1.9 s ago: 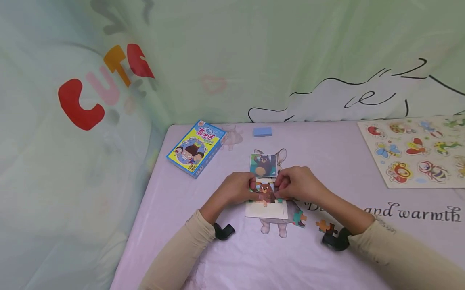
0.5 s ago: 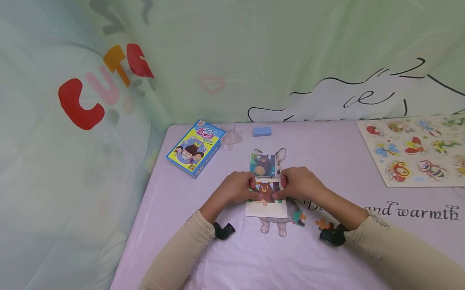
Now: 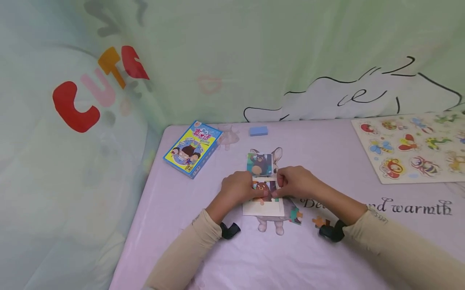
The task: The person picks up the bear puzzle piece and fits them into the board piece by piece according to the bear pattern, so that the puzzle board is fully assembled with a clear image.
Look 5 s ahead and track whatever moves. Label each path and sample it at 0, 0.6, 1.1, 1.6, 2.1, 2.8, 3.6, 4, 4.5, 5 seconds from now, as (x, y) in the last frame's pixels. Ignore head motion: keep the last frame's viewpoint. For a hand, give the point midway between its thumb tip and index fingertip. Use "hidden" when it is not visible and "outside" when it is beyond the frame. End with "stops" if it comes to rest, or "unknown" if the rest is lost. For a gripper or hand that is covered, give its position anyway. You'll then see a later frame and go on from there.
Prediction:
teal and orange puzzle piece: (296, 215) (296, 215) (296, 215) (296, 218) (296, 215) (265, 198) (250, 201) (250, 202) stops
left hand: (269, 193) (271, 195) (256, 191) (255, 190) (255, 190) (255, 190) (255, 190) (255, 190) (255, 194) (256, 195)
right hand: (288, 191) (289, 191) (296, 205) (306, 218) (307, 214) (277, 196) (262, 198) (262, 198) (267, 199) (283, 198)

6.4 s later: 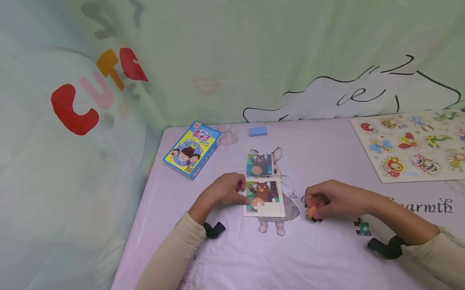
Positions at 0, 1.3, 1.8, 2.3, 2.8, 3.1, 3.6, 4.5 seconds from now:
orange and brown puzzle piece: (313, 213) (264, 205) stops
left hand: (257, 197) (257, 196) (256, 196) (261, 195) (266, 199) stops
right hand: (320, 213) (277, 202) (273, 200) (278, 194) (278, 199) (279, 200) (279, 200) (312, 201)

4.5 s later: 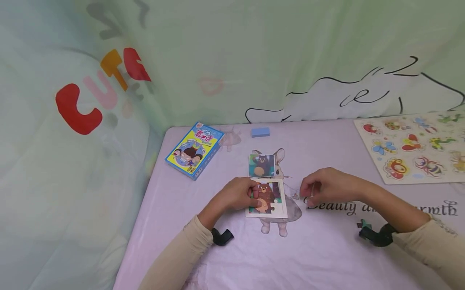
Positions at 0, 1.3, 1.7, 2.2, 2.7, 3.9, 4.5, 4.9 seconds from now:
teal and dark green puzzle piece: (364, 226) (350, 208) (344, 205) (334, 204) (317, 203) (286, 204) (279, 204) (278, 206)
right hand: (315, 202) (355, 209) (350, 205) (342, 203) (324, 201) (297, 199) (291, 198) (290, 201)

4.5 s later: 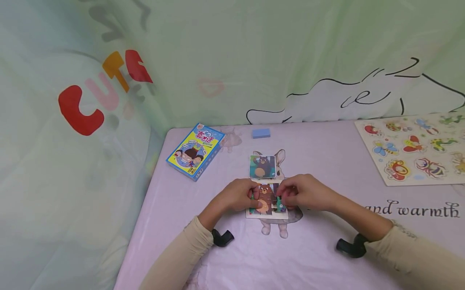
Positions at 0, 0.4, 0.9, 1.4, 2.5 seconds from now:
left hand: (269, 202) (269, 202) (269, 203) (279, 201) (281, 204)

